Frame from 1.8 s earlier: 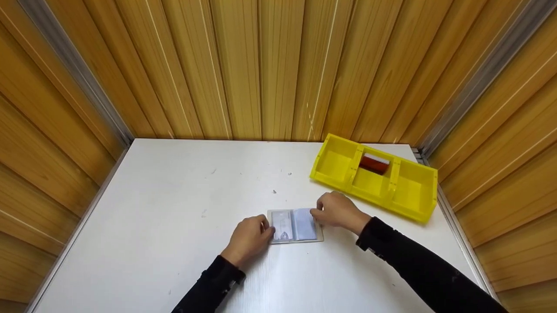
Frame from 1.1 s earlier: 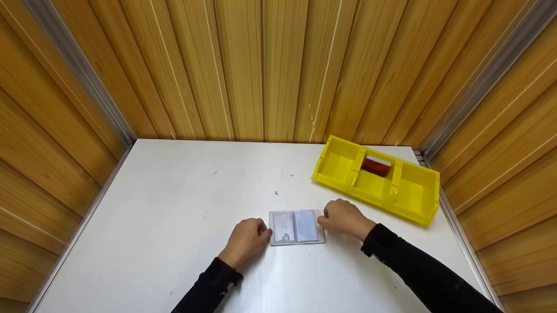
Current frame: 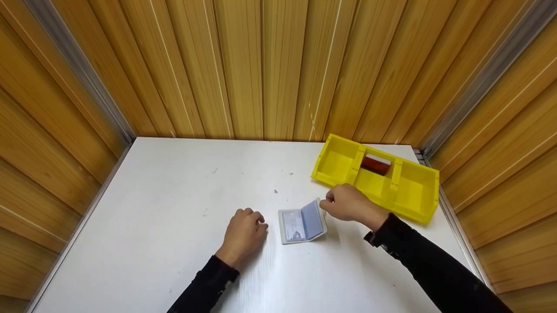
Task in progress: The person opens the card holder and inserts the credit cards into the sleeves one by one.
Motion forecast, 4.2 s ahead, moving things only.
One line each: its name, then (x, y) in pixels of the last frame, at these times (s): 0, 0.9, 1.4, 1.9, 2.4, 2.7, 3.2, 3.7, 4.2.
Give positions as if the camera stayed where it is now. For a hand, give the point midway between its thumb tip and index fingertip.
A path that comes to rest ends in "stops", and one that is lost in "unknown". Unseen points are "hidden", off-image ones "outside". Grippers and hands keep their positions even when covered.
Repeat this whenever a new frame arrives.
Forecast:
beige card holder: (303, 223) (292, 233) (293, 224) (293, 225) (294, 223) (292, 225) (293, 223) (305, 215) (318, 185)
left hand: (269, 227) (266, 222) (261, 222) (262, 218) (264, 215) (263, 216) (266, 221) stops
right hand: (331, 210) (283, 223) (274, 232) (294, 216) (307, 224) (307, 223) (306, 219) (315, 208) (324, 191)

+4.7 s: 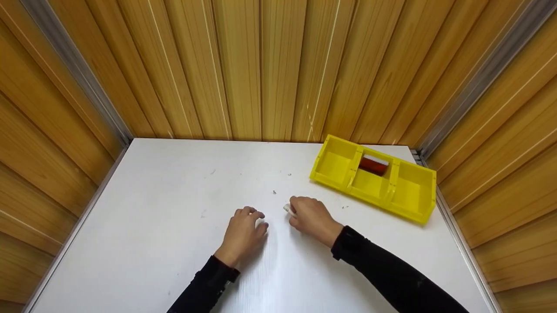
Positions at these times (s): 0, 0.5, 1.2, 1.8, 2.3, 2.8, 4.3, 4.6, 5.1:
beige card holder: (290, 210) (292, 213) (295, 220) (293, 221) stops
left hand: (269, 224) (268, 224) (282, 223) (283, 223) (284, 218) (283, 218) (285, 234) stops
right hand: (299, 218) (286, 226) (316, 220) (314, 228) (309, 233) (311, 233) (311, 221) (310, 221) (304, 222)

